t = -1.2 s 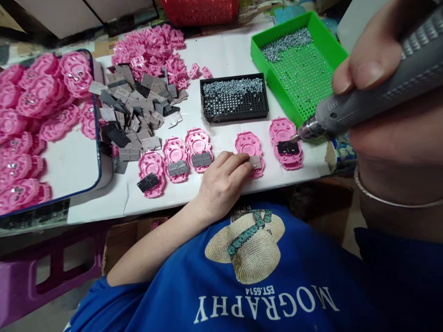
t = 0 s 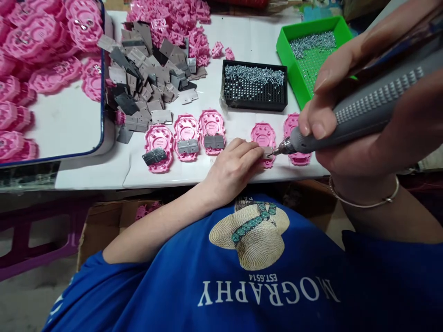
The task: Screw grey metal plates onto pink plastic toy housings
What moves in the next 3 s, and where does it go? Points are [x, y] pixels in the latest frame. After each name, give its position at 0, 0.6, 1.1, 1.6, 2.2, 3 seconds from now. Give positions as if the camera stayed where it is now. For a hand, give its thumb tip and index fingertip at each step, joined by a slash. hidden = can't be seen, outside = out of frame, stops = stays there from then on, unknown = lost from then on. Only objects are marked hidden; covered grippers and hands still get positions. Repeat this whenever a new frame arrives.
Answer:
grey electric screwdriver: [370, 103] [383, 97] hidden hidden hidden hidden

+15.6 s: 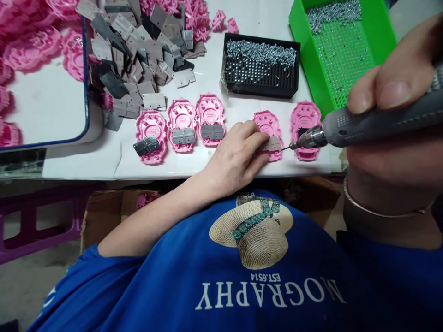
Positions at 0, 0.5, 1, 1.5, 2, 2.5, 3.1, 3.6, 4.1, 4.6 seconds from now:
light grey metal plate: [271, 144] [265, 147] [265, 147] [262, 147] [262, 148] [262, 149] [263, 149] [262, 150] [263, 152] [264, 153]
left hand: [272, 156]/[273, 143] [258, 162]/[255, 161] [253, 161]/[251, 162] [253, 161]/[252, 159] [253, 161]/[255, 157] [252, 160]/[254, 157] [252, 162]/[256, 159] [252, 163]/[257, 158] [252, 163]/[254, 162] [251, 161]/[254, 162]

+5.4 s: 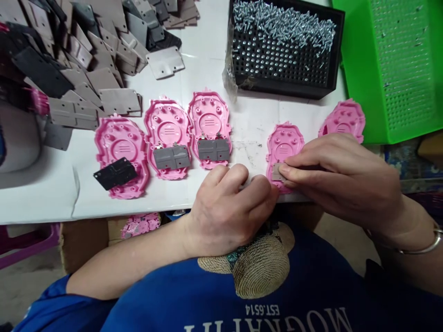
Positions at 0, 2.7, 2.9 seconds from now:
pink plastic toy housing: [284, 155] [295, 167] [288, 161]
light grey metal plate: [280, 172] [293, 179] [288, 173]
left hand: [269, 192]/[272, 192] [292, 220]/[301, 200] [289, 207]/[297, 180]

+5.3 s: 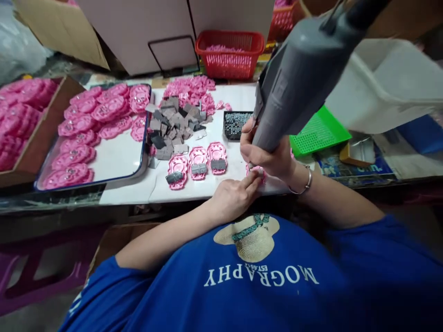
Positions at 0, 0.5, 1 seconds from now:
grey electric screwdriver: [301, 83] [297, 85] [334, 105]
left hand: [258, 193]/[260, 178] [258, 192]/[261, 176] [248, 181]/[255, 172]
right hand: [237, 149]/[242, 142] [244, 141]/[246, 119] [320, 91]/[331, 83]

